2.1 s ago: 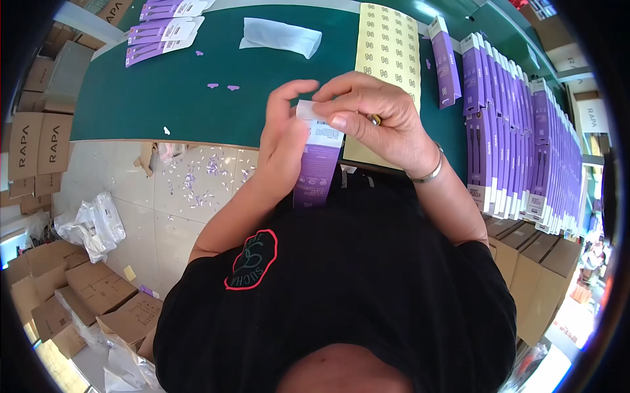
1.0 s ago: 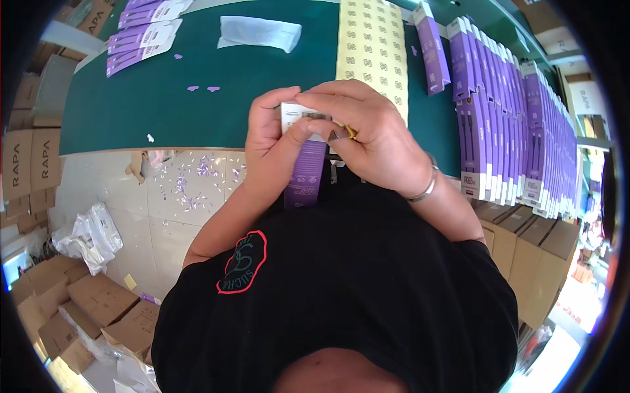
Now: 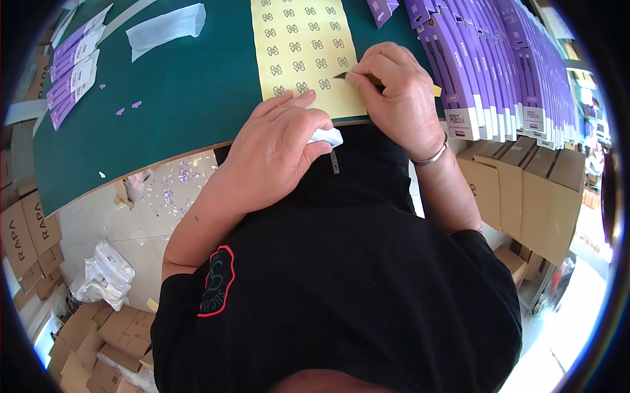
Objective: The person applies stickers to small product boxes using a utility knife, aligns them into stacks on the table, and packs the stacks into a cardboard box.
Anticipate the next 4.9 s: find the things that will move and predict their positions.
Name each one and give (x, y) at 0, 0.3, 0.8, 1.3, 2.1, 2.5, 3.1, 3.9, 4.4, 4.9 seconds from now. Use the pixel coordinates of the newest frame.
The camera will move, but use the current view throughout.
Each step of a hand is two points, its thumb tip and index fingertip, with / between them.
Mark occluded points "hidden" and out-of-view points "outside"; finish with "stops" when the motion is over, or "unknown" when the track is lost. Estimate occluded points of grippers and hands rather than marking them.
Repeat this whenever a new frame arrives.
purple product box: (323, 140) (325, 138) (259, 144) (240, 162) (247, 165) (227, 139) (482, 48) (440, 80) (449, 85) (449, 85)
purple product box: (382, 9) (382, 9) (382, 9) (382, 9) (382, 9) (382, 9) outside outside outside outside
yellow utility knife: (386, 84) (378, 84) (342, 61) (272, 96) (274, 124) (355, 138) (495, 104) (465, 69) (384, 21) outside
round clear logo sticker: (325, 84) (325, 84) (297, 59) (232, 98) hidden hidden hidden hidden hidden hidden
left hand: (323, 143)/(322, 127) (324, 141)/(322, 125) (268, 106)/(252, 75) (224, 127)/(213, 93) (239, 127)/(219, 91) (189, 64)/(183, 37) (339, 13)/(348, 18) outside outside (140, 37)/(142, 12)
right hand: (362, 76)/(365, 76) (345, 82)/(356, 81) (311, 69)/(309, 59) (256, 100)/(249, 89) (251, 110)/(230, 100) (303, 122)/(281, 106) (451, 69)/(473, 42) (426, 49)/(440, 51) (450, 28)/(460, 23) (212, 9)/(228, 8)

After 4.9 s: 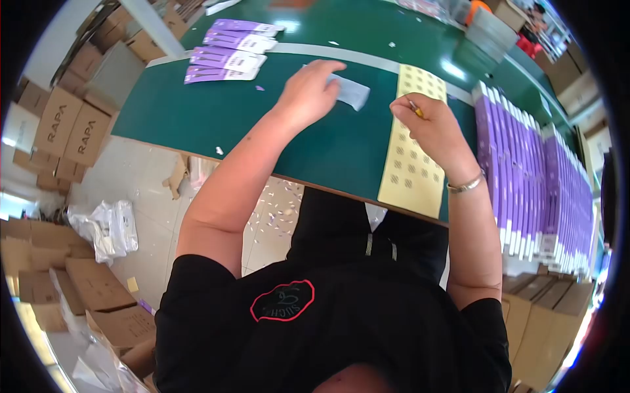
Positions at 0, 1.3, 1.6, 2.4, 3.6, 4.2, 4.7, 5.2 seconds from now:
purple product box: hidden (244, 72) (245, 54) (333, 169) (355, 216) (381, 187) (374, 221) (378, 231)
white wrapped pouch: (343, 89) (357, 107) (372, 108) (411, 96) hidden hidden hidden hidden
yellow utility knife: (416, 110) (385, 107) (407, 108) (463, 136) (426, 177) (413, 199) (424, 216) (436, 202)
left hand: (331, 84)/(338, 66) (253, 93)/(255, 67) (251, 63)/(251, 43) (291, 133)/(371, 154) (371, 171)/(394, 203) (394, 207)/(384, 153) (388, 219)/(371, 156) (394, 228)/(384, 170)
right hand: (397, 109)/(399, 112) (370, 109)/(374, 106) (390, 111)/(391, 108) (438, 107)/(434, 99) (405, 179)/(395, 171) (397, 195)/(388, 186) (395, 200)/(400, 191) (403, 198)/(402, 189)

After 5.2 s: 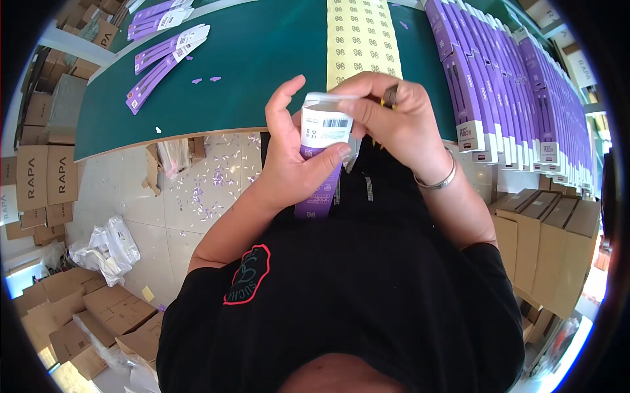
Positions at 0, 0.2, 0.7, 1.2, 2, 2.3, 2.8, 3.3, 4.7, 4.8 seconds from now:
purple product box: (322, 157) (316, 163) (323, 166) (327, 161) (326, 161) (325, 162) (328, 164) (357, 148) (321, 156) (319, 158)
yellow utility knife: (387, 104) (378, 135) (372, 93) (379, 100) (379, 100) (372, 93) (398, 135) (401, 94) (364, 96) (363, 102)
round clear logo sticker: (359, 99) (359, 99) (359, 99) (359, 99) (359, 99) (359, 99) (359, 99) (359, 99) (322, 89) (322, 93)
left hand: (344, 150)/(309, 84) (326, 132)/(312, 84) (346, 136)/(334, 90) (352, 142)/(335, 88) (349, 144)/(333, 86) (350, 145)/(334, 87) (345, 140)/(327, 98) (355, 149)/(359, 134) (314, 106)/(307, 78) (310, 116)/(303, 85)
right hand: (341, 110)/(336, 98) (336, 127)/(328, 117) (331, 111)/(327, 102) (333, 102)/(332, 98) (332, 93)/(333, 98) (331, 106)/(328, 104) (363, 136)/(353, 116) (388, 97)/(386, 95) (346, 93)/(348, 92) (342, 103)/(345, 102)

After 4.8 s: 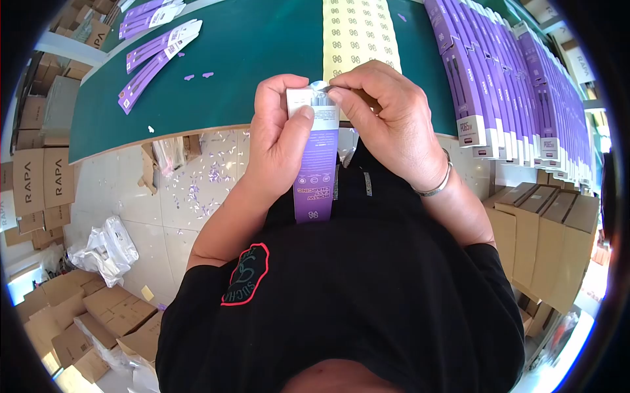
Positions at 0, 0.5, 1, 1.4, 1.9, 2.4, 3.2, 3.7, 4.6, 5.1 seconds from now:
purple product box: (316, 155) (316, 158) (321, 158) (323, 163) (292, 165) (281, 134) outside outside outside outside
yellow utility knife: (362, 96) (357, 99) (347, 113) (349, 54) (349, 7) (263, 28) stops
left hand: (306, 111)/(299, 79) (309, 115)/(302, 84) (319, 119)/(314, 86) (317, 125)/(304, 79) (284, 128)/(268, 97) (263, 82)/(250, 53) (242, 15)/(236, 2) (135, 93)/(124, 65) unknown
right hand: (340, 97)/(343, 96) (342, 98)/(341, 92) (334, 105)/(327, 94) (342, 118)/(333, 103) (334, 15)/(335, 4) (343, 46)/(362, 25) (354, 3)/outside outside (531, 269)/(541, 276) (510, 178)/(523, 177)

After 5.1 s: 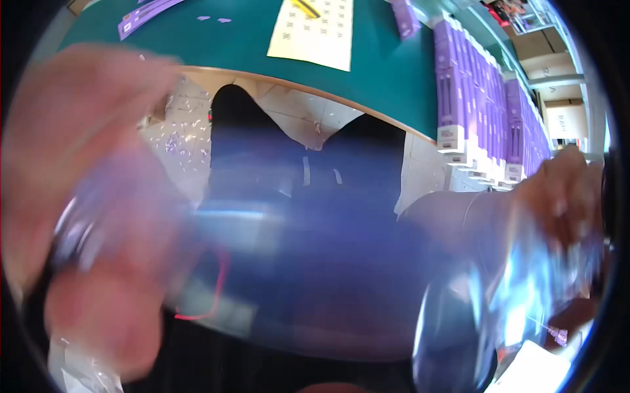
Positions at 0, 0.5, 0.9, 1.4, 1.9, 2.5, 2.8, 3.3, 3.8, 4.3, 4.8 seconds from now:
eyeglasses: (295, 275) (266, 17) (234, 36) (246, 33) (249, 37) (525, 24) (508, 61) hidden hidden hidden hidden
left hand: (87, 280)/(82, 155) (220, 5)/(222, 7) (205, 15)/(212, 15) (219, 10)/(223, 11) (228, 6)/(232, 5) outside (394, 11)/(440, 12) outside outside (346, 67)/(346, 59) (505, 130)/(503, 128)
right hand: (511, 140)/(525, 131) (347, 21)/(352, 10) (366, 35)/(373, 20) (356, 32)/(371, 22) (348, 28)/(360, 32) unknown

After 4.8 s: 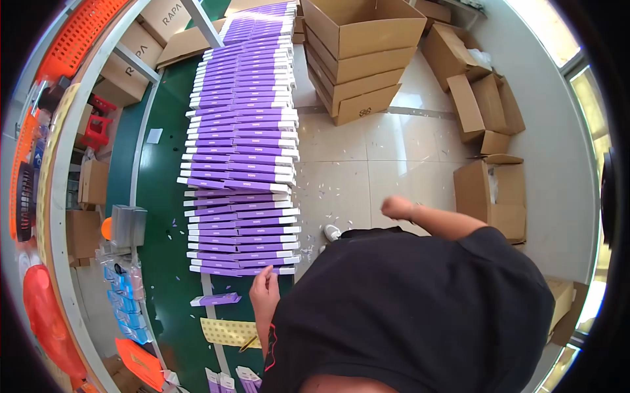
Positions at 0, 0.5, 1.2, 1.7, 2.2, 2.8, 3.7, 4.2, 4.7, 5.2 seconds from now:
stack of nested cardboard boxes: (359, 49) (359, 49) (359, 49) (368, 23) (364, 14) (360, 13) (384, 16) (384, 16) (379, 29) (378, 38)
left hand: (274, 277)/(270, 269) (321, 184)/(320, 174) (341, 58)/(331, 50) (339, 29)/(331, 33) (336, 29)/(332, 33) (333, 29)/(326, 34) (381, 139)/(381, 144) (365, 72)/(361, 79) (348, 82)/(355, 90) (356, 97)/(356, 100)
right hand: (386, 211)/(388, 214) (412, 183)/(412, 185) (422, 111)/(422, 115) (424, 22)/(424, 27) (421, 21)/(418, 27) (421, 21)/(419, 27) (393, 63)/(386, 60) (414, 49)/(413, 57) (415, 49)/(411, 54) (415, 54)/(413, 58)

